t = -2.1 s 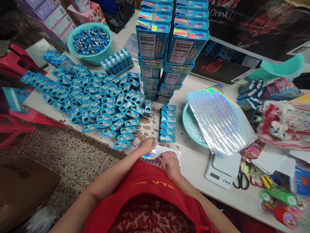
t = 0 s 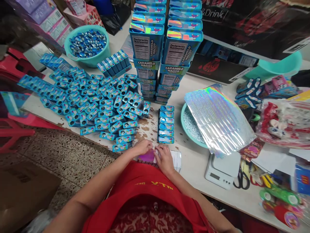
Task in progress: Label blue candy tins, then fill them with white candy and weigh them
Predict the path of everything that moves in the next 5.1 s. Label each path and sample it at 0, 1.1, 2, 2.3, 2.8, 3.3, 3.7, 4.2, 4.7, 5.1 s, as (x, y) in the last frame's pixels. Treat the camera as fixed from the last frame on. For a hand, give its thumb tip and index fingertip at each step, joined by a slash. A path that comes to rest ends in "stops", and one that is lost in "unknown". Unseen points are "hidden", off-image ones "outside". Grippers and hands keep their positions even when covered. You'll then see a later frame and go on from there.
thin holographic sticker strip: hidden (157, 148) (165, 125) (164, 126) hidden hidden hidden hidden hidden hidden
thin holographic sticker strip: hidden hidden hidden hidden hidden hidden hidden (157, 148) (163, 121) (164, 120)
left hand: (150, 147)/(150, 150) (154, 140)/(156, 140) (157, 125)/(159, 124) (155, 131)/(155, 128) (149, 145)/(149, 145) (148, 145)/(148, 149) (148, 144)/(149, 147) (155, 143)/(157, 143) (158, 120)/(160, 119) (157, 120)/(158, 121)
right hand: (156, 152)/(154, 147) (161, 149)/(163, 152) (169, 126)/(171, 126) (171, 125)/(172, 126) (173, 126)/(173, 125) (154, 150)/(151, 146) (152, 153)/(150, 151) (160, 147)/(161, 150) (168, 119)/(168, 121) (168, 119)/(170, 118)

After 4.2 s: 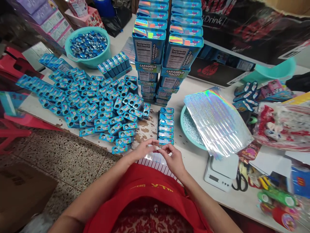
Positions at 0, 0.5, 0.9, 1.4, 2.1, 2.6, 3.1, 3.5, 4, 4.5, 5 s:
thin holographic sticker strip: (157, 150) (164, 123) (164, 122) hidden hidden hidden hidden hidden hidden hidden hidden
thin holographic sticker strip: hidden hidden hidden hidden hidden hidden (145, 155) (152, 150) (163, 117) (163, 117) hidden
left hand: (155, 145)/(157, 146) (158, 122)/(160, 122) (157, 122)/(158, 123) (147, 146)/(148, 145) (146, 148)/(148, 146) (145, 144)/(146, 146) (145, 143)/(146, 145) (147, 136)/(151, 138) (156, 117)/(158, 116) (157, 116)/(158, 115) (149, 140)/(150, 138)
right hand: (160, 149)/(162, 152) (168, 121)/(168, 123) (169, 121)/(170, 120) (171, 123)/(169, 121) (153, 153)/(150, 149) (149, 154)/(147, 146) (150, 155)/(149, 157) (157, 148)/(158, 151) (168, 118)/(168, 120) (168, 116)/(169, 115) (170, 118)/(170, 115)

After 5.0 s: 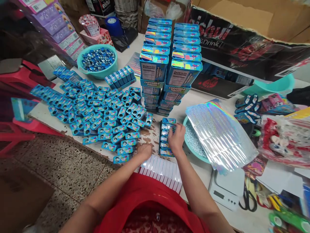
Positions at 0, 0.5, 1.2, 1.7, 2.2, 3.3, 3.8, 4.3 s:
row of six blue candy tins: (168, 137) (168, 137) (168, 137) (168, 137) (168, 137) (168, 137) (167, 143) (167, 150)
thin holographic sticker strip: hidden hidden hidden (146, 163) (161, 147) (167, 120) hidden hidden
left hand: (151, 149)/(152, 147) (144, 153)/(147, 154) (145, 152)/(146, 155) (144, 152)/(147, 154) (160, 147)/(160, 149) (159, 122)/(159, 120) unknown
right hand: (172, 128)/(172, 125) (151, 159)/(149, 151) (148, 159)/(147, 152) (148, 163)/(148, 164) (163, 146)/(164, 149) (170, 119)/(174, 116) unknown

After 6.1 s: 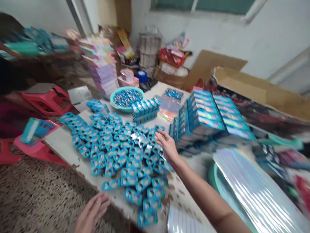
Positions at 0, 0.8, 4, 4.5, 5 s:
small holographic sticker sheet: (186, 223) outside hidden hidden hidden
large holographic sticker sheets: (257, 194) (257, 194) (257, 194) (258, 191) (267, 194)
left hand: (103, 200)/(105, 195) outside/(196, 230) (144, 204)/(131, 196) unknown
right hand: (158, 135)/(160, 131) outside (161, 217)/(165, 190) outside (306, 228)/(304, 226)

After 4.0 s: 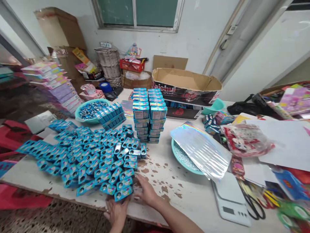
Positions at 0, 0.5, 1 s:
right hand: (134, 194)/(135, 174) (218, 162)/(222, 167) (219, 155)/(219, 154)

